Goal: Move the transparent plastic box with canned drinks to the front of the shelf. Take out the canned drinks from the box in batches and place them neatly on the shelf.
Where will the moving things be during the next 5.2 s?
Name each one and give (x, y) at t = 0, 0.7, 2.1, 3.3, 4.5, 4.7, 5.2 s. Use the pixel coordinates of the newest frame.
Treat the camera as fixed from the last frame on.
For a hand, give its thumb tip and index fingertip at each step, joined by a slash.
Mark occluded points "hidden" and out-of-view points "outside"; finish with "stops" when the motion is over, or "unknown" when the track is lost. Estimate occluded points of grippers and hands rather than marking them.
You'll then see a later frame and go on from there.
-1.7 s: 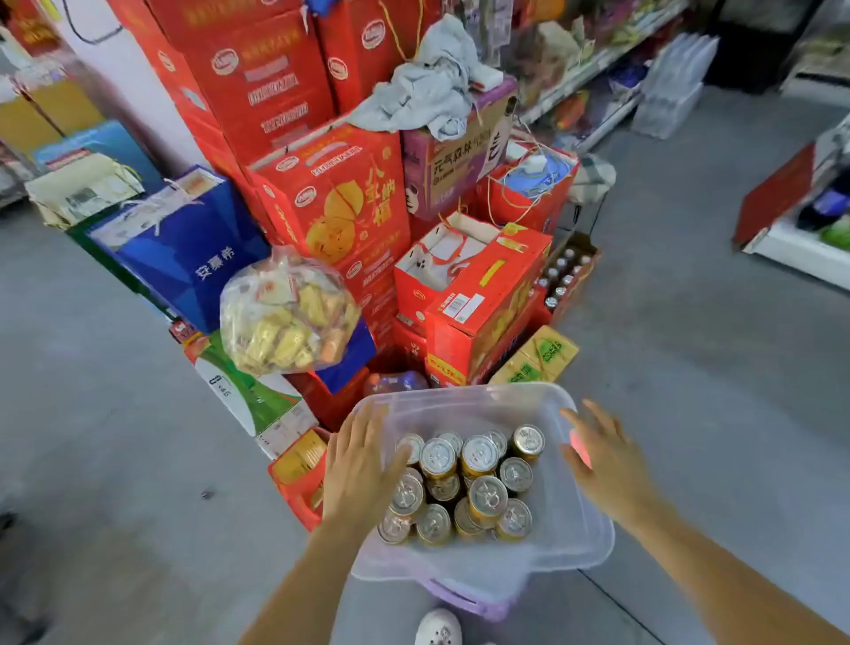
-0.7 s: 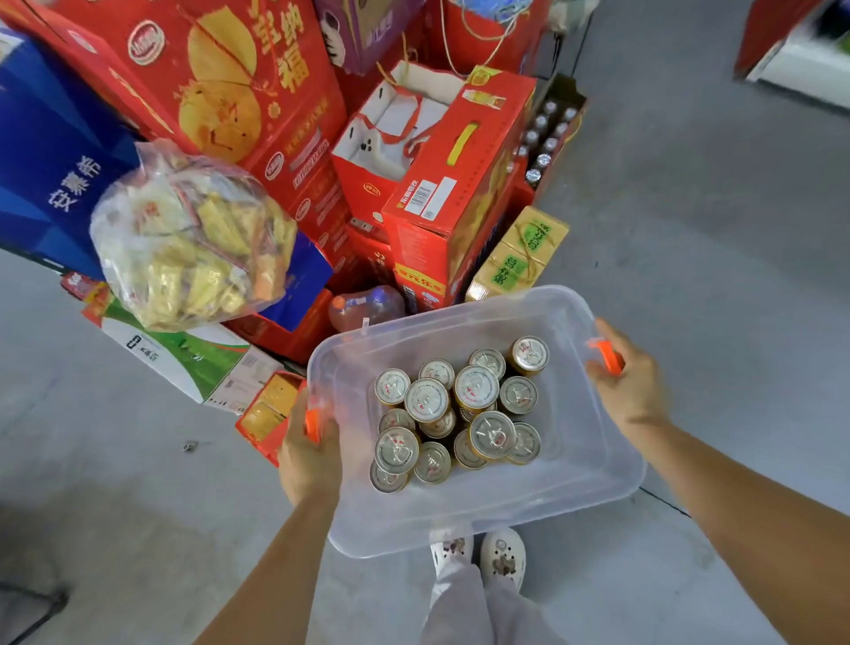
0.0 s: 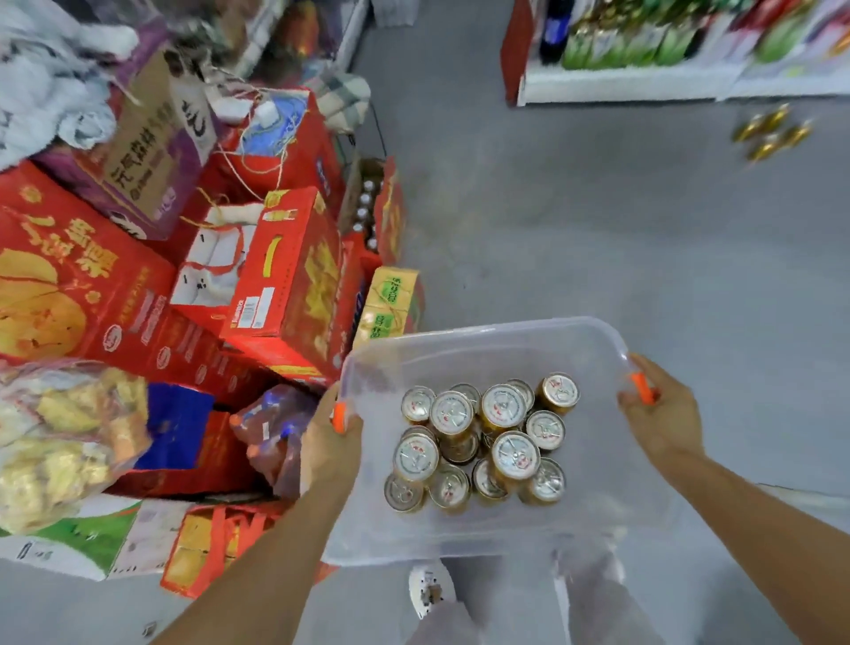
transparent plastic box with orange latches: (494, 442) outside outside outside outside stops
gold Red Bull can: (416, 461) (809, 211) outside outside outside outside outside
gold Red Bull can: (502, 410) outside outside outside outside outside outside
gold Red Bull can: (514, 460) outside outside outside outside outside hidden
gold Red Bull can: (452, 416) outside outside outside outside outside hidden
gold Red Bull can: (543, 483) outside outside outside outside stops
gold Red Bull can: (418, 406) (792, 182) outside outside outside stops
gold Red Bull can: (489, 481) (848, 272) outside outside outside stops
left hand: (353, 418)/(342, 382) (746, 141)/(724, 135) outside outside outside outside outside
right hand: (624, 396)/(631, 357) outside outside outside outside outside outside

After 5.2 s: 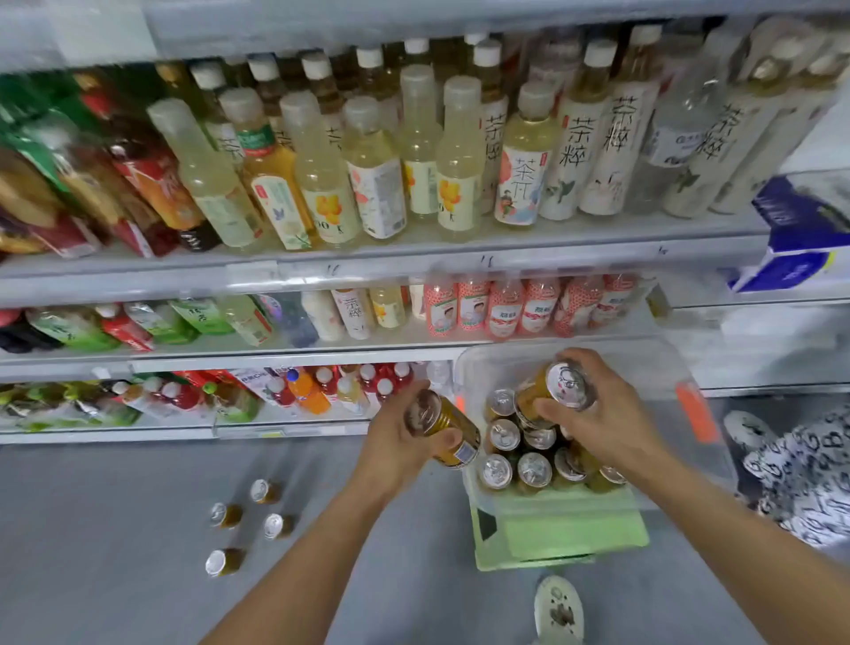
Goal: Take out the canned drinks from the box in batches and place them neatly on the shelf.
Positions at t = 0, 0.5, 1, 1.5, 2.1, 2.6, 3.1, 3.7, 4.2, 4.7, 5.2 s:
gold Red Bull can: (442, 427) (45, 447) outside outside outside outside outside stops
gold Red Bull can: (552, 391) (213, 412) outside outside outside outside outside outside stops
left hand: (459, 436)/(432, 384) (41, 411)/(30, 384) outside outside outside outside outside outside (433, 382)/(434, 323) (542, 420)/(544, 373) (546, 432)/(557, 393)
right hand: (536, 406)/(554, 360) (126, 376)/(165, 337) outside outside outside outside outside outside (546, 380)/(573, 327) (584, 445)/(627, 421) (578, 440)/(607, 429)

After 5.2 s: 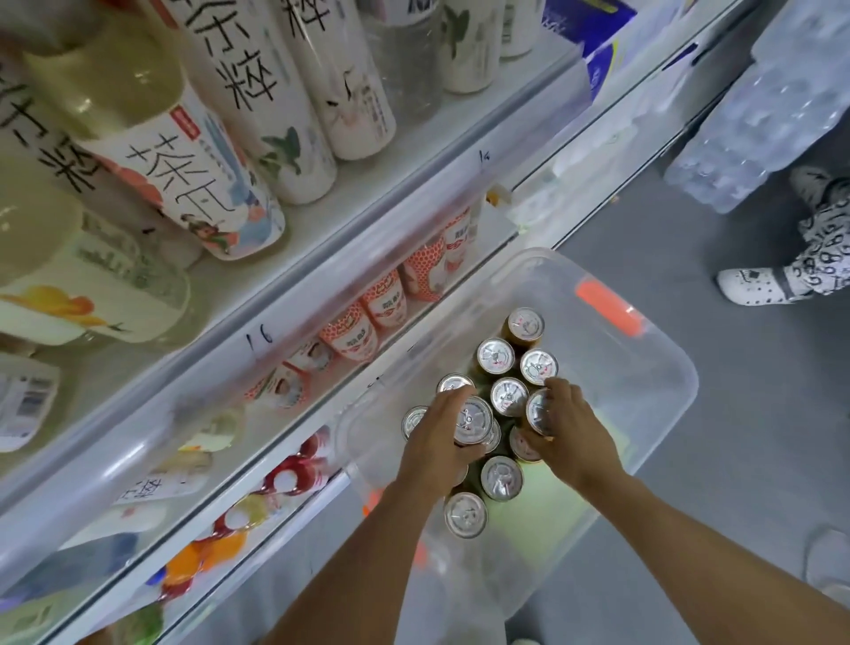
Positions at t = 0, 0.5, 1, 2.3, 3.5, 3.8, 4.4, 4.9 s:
gold Red Bull can: (542, 412) (570, 571) hidden hidden hidden hidden hidden hidden
gold Red Bull can: (470, 420) (423, 637) hidden hidden hidden hidden hidden hidden
left hand: (489, 449)/(470, 389) (463, 643)/(424, 584) unknown
right hand: (525, 430)/(544, 392) (537, 590)/(556, 499) unknown

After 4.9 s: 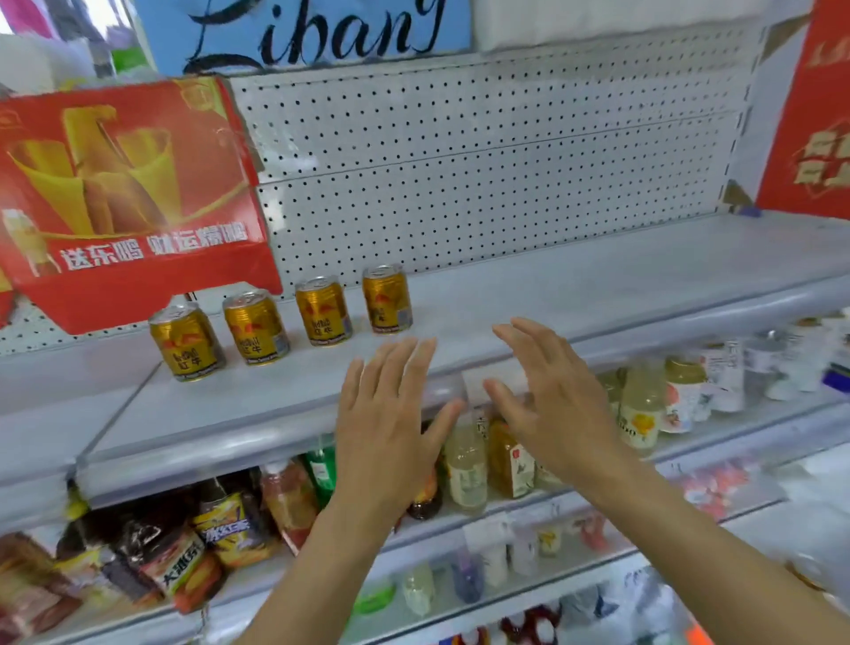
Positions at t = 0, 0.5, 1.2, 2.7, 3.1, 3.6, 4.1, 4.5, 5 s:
gold Red Bull can: hidden hidden outside outside (728, 505) (390, 482) (174, 366) (164, 382) (87, 385)
gold Red Bull can: hidden hidden (730, 604) (762, 556) (601, 543) (283, 540) (143, 491) (122, 480) (139, 486)
left hand: (456, 397)/(426, 341) (764, 532)/(703, 475) (754, 614)/(731, 578) (805, 551)/(770, 515) (632, 524)/(599, 498) (279, 516)/(262, 492) (106, 453)/(103, 430) (84, 435)/(88, 422) (109, 443)/(83, 423)
right hand: (487, 379)/(496, 327) (828, 513)/(810, 459) outside outside/(836, 498) (699, 474)/(702, 464) (346, 446)/(403, 429) (102, 333)/(197, 320) (95, 361)/(166, 332) (63, 457)/(78, 385)

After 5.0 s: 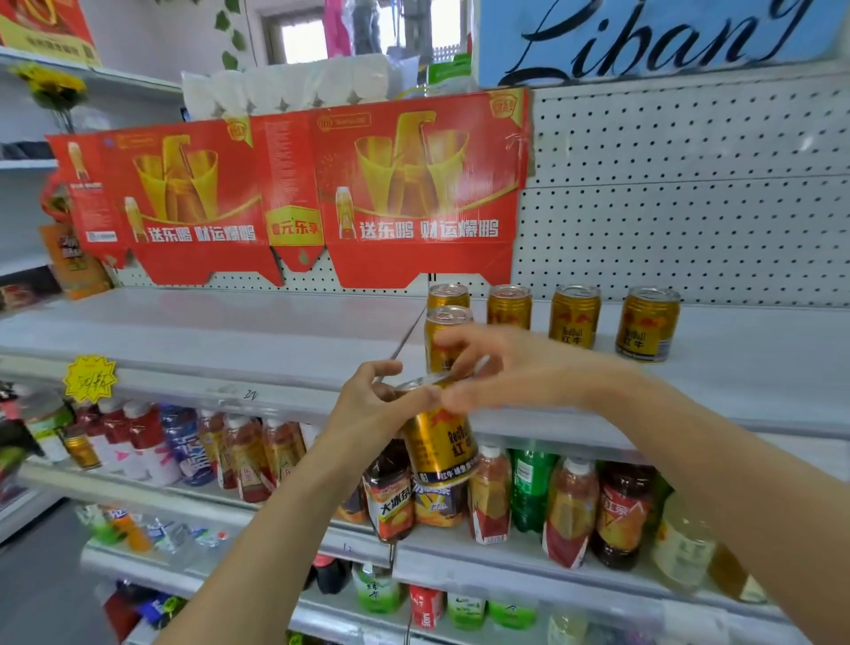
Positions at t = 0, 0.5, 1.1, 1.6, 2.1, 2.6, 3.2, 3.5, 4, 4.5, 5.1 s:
gold Red Bull can: (437, 431) (531, 367) (515, 352) stops
left hand: (437, 389)/(407, 365) (467, 326)/(445, 297) (460, 353)/(455, 309) (531, 402)/(501, 332) outside outside outside outside outside outside outside/(799, 568)
right hand: (437, 392)/(428, 336) (503, 363)/(512, 314) (485, 356)/(506, 298) (565, 390)/(585, 319) outside outside outside outside outside outside outside

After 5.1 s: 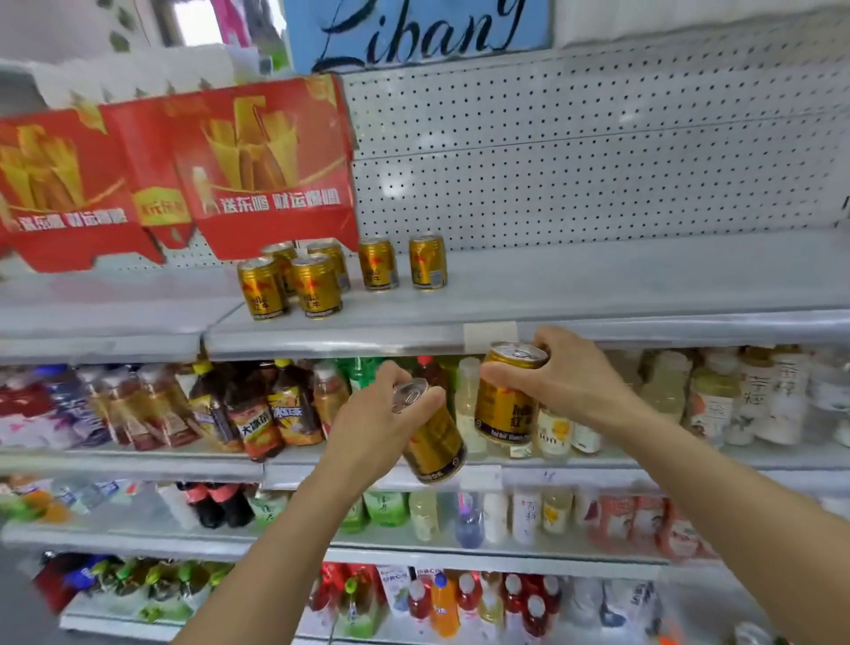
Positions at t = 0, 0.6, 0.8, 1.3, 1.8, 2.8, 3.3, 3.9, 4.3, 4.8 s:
gold Red Bull can: (510, 394) (361, 270) (365, 278) (369, 285) (352, 260) (371, 280) (370, 273) hidden hidden hidden
gold Red Bull can: (428, 431) (289, 345) (284, 340) (298, 330) (353, 300) (419, 276) (424, 258) hidden hidden hidden
left hand: (441, 386)/(417, 384) (303, 304)/(294, 313) (297, 298)/(290, 310) (308, 289)/(303, 302) (368, 264)/(360, 284) (379, 277)/(386, 249) (463, 313)/(447, 259) (807, 561)/(753, 507) (808, 644)/(767, 602) outside/(755, 625)
right hand: (479, 367)/(519, 361) (333, 253)/(386, 242) (339, 261)/(387, 249) (342, 272)/(396, 241) (326, 335)/(363, 291) (410, 291)/(430, 260) (487, 310)/(506, 258) outside/(846, 501) outside outside

